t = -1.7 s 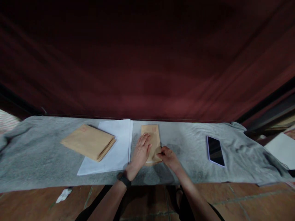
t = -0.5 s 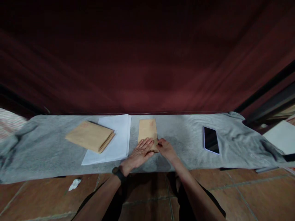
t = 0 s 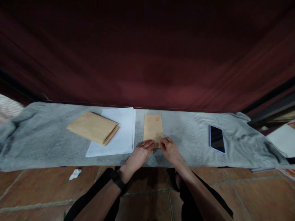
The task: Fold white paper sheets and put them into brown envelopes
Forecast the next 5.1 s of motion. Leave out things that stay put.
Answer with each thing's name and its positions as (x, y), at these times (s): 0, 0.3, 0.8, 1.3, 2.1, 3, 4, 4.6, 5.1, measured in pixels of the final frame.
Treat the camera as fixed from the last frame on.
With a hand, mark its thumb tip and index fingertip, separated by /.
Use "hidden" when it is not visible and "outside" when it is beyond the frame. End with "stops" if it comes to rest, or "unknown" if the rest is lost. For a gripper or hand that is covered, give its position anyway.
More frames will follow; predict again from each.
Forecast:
left hand: (152, 151)/(157, 146) (150, 151)/(157, 147) (152, 150)/(157, 146) (151, 148)/(155, 145) (144, 147)/(150, 139) (153, 156)/(149, 142) (160, 162)/(159, 145) (161, 164)/(160, 147) (160, 164)/(159, 148)
right hand: (162, 144)/(160, 144) (160, 147)/(156, 148) (161, 148)/(157, 149) (160, 147)/(158, 146) (157, 161)/(158, 147) (159, 159)/(161, 145) (154, 124)/(152, 117) (149, 127)/(146, 121) (150, 145)/(144, 138)

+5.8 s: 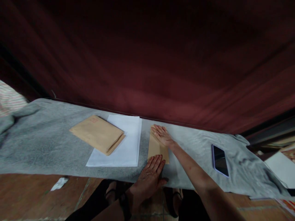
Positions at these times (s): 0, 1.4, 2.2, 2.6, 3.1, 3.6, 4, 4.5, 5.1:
brown envelope: (159, 144) (159, 143) (160, 143) (159, 143) (161, 142) (175, 143) (170, 147) (167, 149) (166, 151)
left hand: (166, 182)/(166, 163) (157, 172)/(156, 156) (155, 174)/(160, 159) (152, 164)/(153, 154) (156, 157)/(151, 141) (164, 155)/(160, 146) (159, 161)/(159, 150) (156, 168)/(159, 164) (167, 187)/(171, 170)
right hand: (154, 134)/(152, 129) (162, 178)/(165, 161) (158, 178)/(162, 161) (160, 175)/(163, 161) (160, 167)/(162, 154) (173, 156)/(168, 159) (168, 164)/(160, 170) (163, 168)/(158, 158) (165, 141)/(162, 134)

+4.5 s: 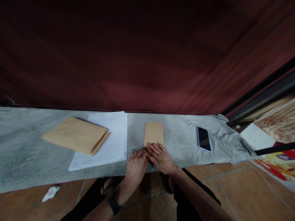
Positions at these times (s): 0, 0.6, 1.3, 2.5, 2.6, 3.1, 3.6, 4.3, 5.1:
brown envelope: (154, 139) (155, 141) (154, 140) (154, 140) (154, 140) (154, 140) (166, 136) (180, 131) (180, 133)
left hand: (145, 158)/(147, 154) (157, 173)/(159, 157) (159, 178)/(161, 159) (156, 181)/(156, 161) (157, 182)/(158, 161) (150, 172)/(156, 158) (155, 166)/(155, 153) (150, 161)/(152, 152) (110, 134)/(104, 127)
right hand: (151, 157)/(146, 148) (152, 131)/(149, 125) (150, 150)/(145, 142) (162, 177)/(159, 160) (162, 174)/(159, 160) (164, 161)/(164, 157) unknown

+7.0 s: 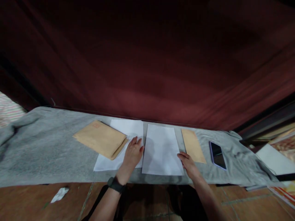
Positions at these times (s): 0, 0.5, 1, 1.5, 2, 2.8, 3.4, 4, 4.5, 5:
left hand: (141, 147)/(141, 140) (167, 160)/(167, 150) (164, 156)/(165, 145) (158, 151)/(154, 142) (165, 148)/(167, 139) (157, 141)/(153, 133) (162, 145)/(161, 137) (156, 147)/(153, 139) (168, 172)/(168, 158) (160, 178)/(170, 166)
right hand: (177, 154)/(176, 155) (181, 154)/(181, 148) (166, 154)/(165, 145) (173, 155)/(176, 145) (169, 147)/(166, 140) (171, 142)/(173, 135) (168, 144)/(168, 138) (173, 151)/(175, 142) (180, 151)/(177, 147) (180, 155)/(177, 152)

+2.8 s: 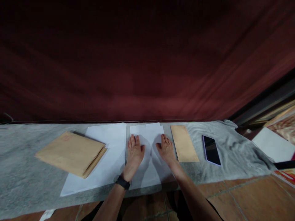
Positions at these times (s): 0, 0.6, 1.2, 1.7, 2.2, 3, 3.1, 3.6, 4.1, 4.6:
white paper sheet with small tear: (149, 153) (149, 154) (150, 154) (149, 154) (149, 155) (148, 157) (148, 158) (152, 153) (150, 160) (152, 148)
left hand: (142, 145)/(138, 136) (146, 150)/(146, 140) (140, 152)/(137, 143) (153, 181)/(154, 164) (143, 190)/(155, 174) (137, 171)/(142, 168) (138, 173)/(141, 168) (137, 162)/(137, 164) (137, 159)/(133, 166) (135, 157)/(133, 160)
right hand: (158, 144)/(161, 135) (154, 147)/(154, 139) (160, 154)/(163, 143) (168, 154)/(165, 149) (168, 158)/(165, 154) (170, 177)/(162, 166) (169, 176)/(164, 171) (168, 159)/(167, 162) (168, 158)/(170, 164) (171, 151)/(173, 155)

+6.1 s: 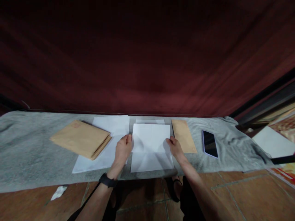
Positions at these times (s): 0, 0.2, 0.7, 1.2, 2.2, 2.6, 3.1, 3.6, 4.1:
white paper sheet with small tear: (151, 138) (158, 128) (161, 125) (152, 138) (152, 154) (153, 153) (155, 145) (155, 143) (155, 141)
creased white paper sheet: (152, 157) (151, 147) (137, 140) (113, 142) (104, 141) stops
left hand: (132, 138)/(133, 141) (136, 148)/(132, 145) (125, 139)/(119, 132) (106, 139)/(103, 129) (132, 146)/(134, 146) (129, 172)/(142, 162) (141, 149)/(137, 156) (139, 143)/(138, 148) (140, 138)/(139, 141)
right hand: (166, 139)/(169, 144) (173, 135)/(171, 136) (175, 133)/(173, 133) (166, 145)/(167, 149) (171, 156)/(167, 156) (172, 160)/(169, 158) (170, 151)/(172, 157) (169, 147)/(171, 148) (168, 141)/(172, 138)

